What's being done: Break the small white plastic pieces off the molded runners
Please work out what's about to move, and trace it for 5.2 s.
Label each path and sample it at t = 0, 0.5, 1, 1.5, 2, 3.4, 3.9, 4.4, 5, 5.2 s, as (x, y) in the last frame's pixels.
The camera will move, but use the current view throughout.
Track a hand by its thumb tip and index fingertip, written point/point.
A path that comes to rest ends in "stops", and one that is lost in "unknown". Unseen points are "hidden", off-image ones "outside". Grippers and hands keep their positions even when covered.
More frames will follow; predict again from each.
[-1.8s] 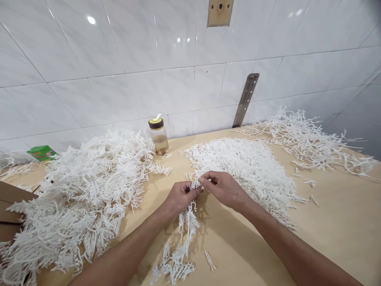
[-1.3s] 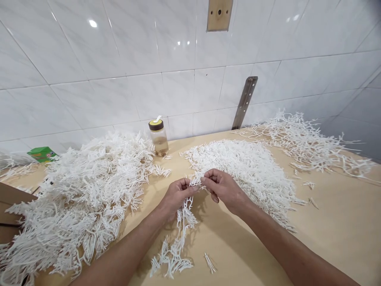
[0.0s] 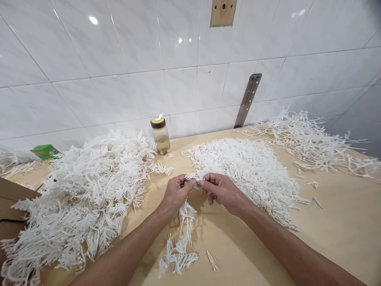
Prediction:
white branched plastic runner: (185, 226) (185, 227) (185, 227) (185, 227) (186, 228) (186, 231) (183, 229) (183, 231) (182, 233) (180, 235)
left hand: (199, 179)/(198, 185) (198, 179)/(198, 185) (198, 180)/(196, 186) (199, 180)/(196, 186) (199, 182)/(194, 189) (199, 182)/(192, 192) (202, 183)/(199, 189) (203, 185)/(201, 192) (200, 186)/(196, 195) (198, 190)/(194, 197)
right hand: (199, 182)/(203, 188) (200, 180)/(201, 189) (197, 182)/(202, 190) (198, 184)/(201, 190) (205, 180)/(206, 182) (203, 187)/(202, 190) (212, 174)/(209, 176) (205, 184)/(200, 187) (205, 187)/(203, 192) (209, 183)/(206, 189)

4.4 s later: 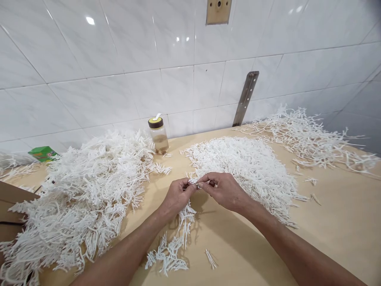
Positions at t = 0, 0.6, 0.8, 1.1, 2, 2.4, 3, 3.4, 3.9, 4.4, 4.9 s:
white branched plastic runner: (181, 230) (180, 232) (178, 234) (177, 236) (174, 233) (173, 229) (176, 233) (177, 231) (178, 232) (178, 231) (185, 212)
left hand: (201, 184)/(199, 191) (198, 185)/(194, 194) (197, 189)/(192, 196) (204, 191)/(198, 200) (207, 192)/(204, 197) (203, 192)/(205, 192) (204, 191)/(201, 198) (201, 185)/(198, 193) (200, 184)/(198, 192) (201, 185)/(196, 195) (187, 171)/(185, 170)
right hand: (203, 183)/(198, 186) (203, 186)/(201, 190) (207, 182)/(205, 188) (211, 175)/(207, 173) (205, 186)/(203, 190) (205, 182)/(204, 187) (213, 175)/(209, 175) (202, 182)/(200, 187) (211, 174)/(208, 174) (202, 184)/(201, 188) (200, 177)/(198, 179)

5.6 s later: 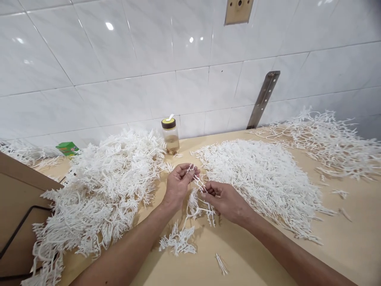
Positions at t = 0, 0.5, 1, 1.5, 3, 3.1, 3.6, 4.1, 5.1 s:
white branched plastic runner: (193, 207) (208, 214) (207, 208) (215, 210) (205, 205) (203, 203) (205, 205) (202, 207) (211, 212)
left hand: (198, 170)/(193, 165) (216, 194)/(213, 185) (205, 179)/(204, 178) (205, 196)/(209, 181) (206, 180)/(199, 175) (205, 179)/(198, 173) (208, 181)/(201, 174) (209, 179)/(207, 179) (218, 189)/(212, 188)
right hand: (201, 193)/(202, 196) (217, 173)/(215, 174) (222, 169)/(222, 169) (235, 160)/(235, 160) (211, 183)/(211, 188) (210, 184)/(210, 189) (213, 182)/(212, 188) (210, 185)/(209, 191) (216, 175)/(218, 182)

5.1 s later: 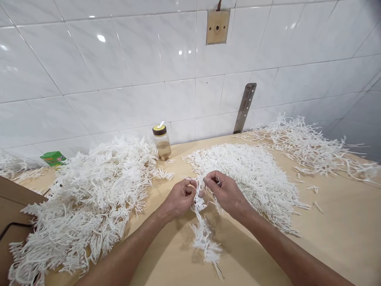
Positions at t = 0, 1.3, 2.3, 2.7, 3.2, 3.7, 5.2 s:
white branched plastic runner: (201, 214) (181, 181) (186, 200) (184, 211) (186, 213) (188, 211) (187, 218)
left hand: (206, 191)/(201, 191) (173, 161)/(165, 159) (175, 204)/(185, 201) (183, 206)/(186, 199) (186, 200)/(180, 203) (182, 188)/(180, 201) (182, 189)/(180, 204)
right hand: (205, 178)/(207, 185) (199, 197)/(188, 194) (198, 195)/(190, 189) (189, 202)/(187, 201) (188, 194)/(194, 199) (193, 191)/(190, 196) (191, 200)/(191, 200)

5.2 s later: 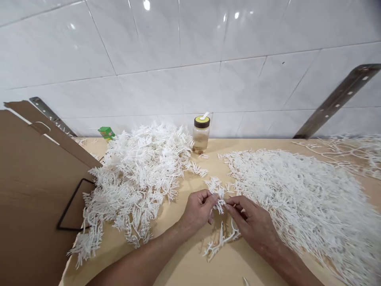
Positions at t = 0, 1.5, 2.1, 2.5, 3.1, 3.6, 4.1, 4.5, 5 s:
white branched plastic runner: (221, 224) (221, 226) (225, 226) (233, 227) (227, 223) stops
left hand: (221, 194)/(216, 207) (223, 196)/(218, 210) (226, 203)/(218, 212) (226, 201)/(215, 212) (222, 195)/(215, 205) stops
right hand: (228, 206)/(227, 205) (229, 203)/(224, 202) (233, 202)/(228, 201) (239, 194)/(238, 198) (254, 189)/(255, 189) (234, 198)/(231, 197) (238, 197)/(234, 199) (234, 201)/(228, 199) (233, 202)/(227, 199)

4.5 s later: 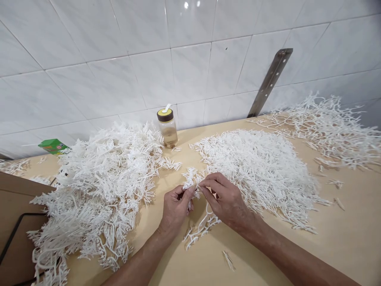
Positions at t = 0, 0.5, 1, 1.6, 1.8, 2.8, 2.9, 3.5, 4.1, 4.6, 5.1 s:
right hand: (205, 188)/(199, 187) (205, 188)/(199, 187) (207, 187)/(203, 189) (210, 182)/(206, 183) (206, 186)/(204, 188) (206, 189)/(203, 192) (206, 190)/(202, 193) (230, 166)/(231, 166) (201, 190)/(198, 193) (202, 192)/(199, 194) (202, 193)/(202, 197)

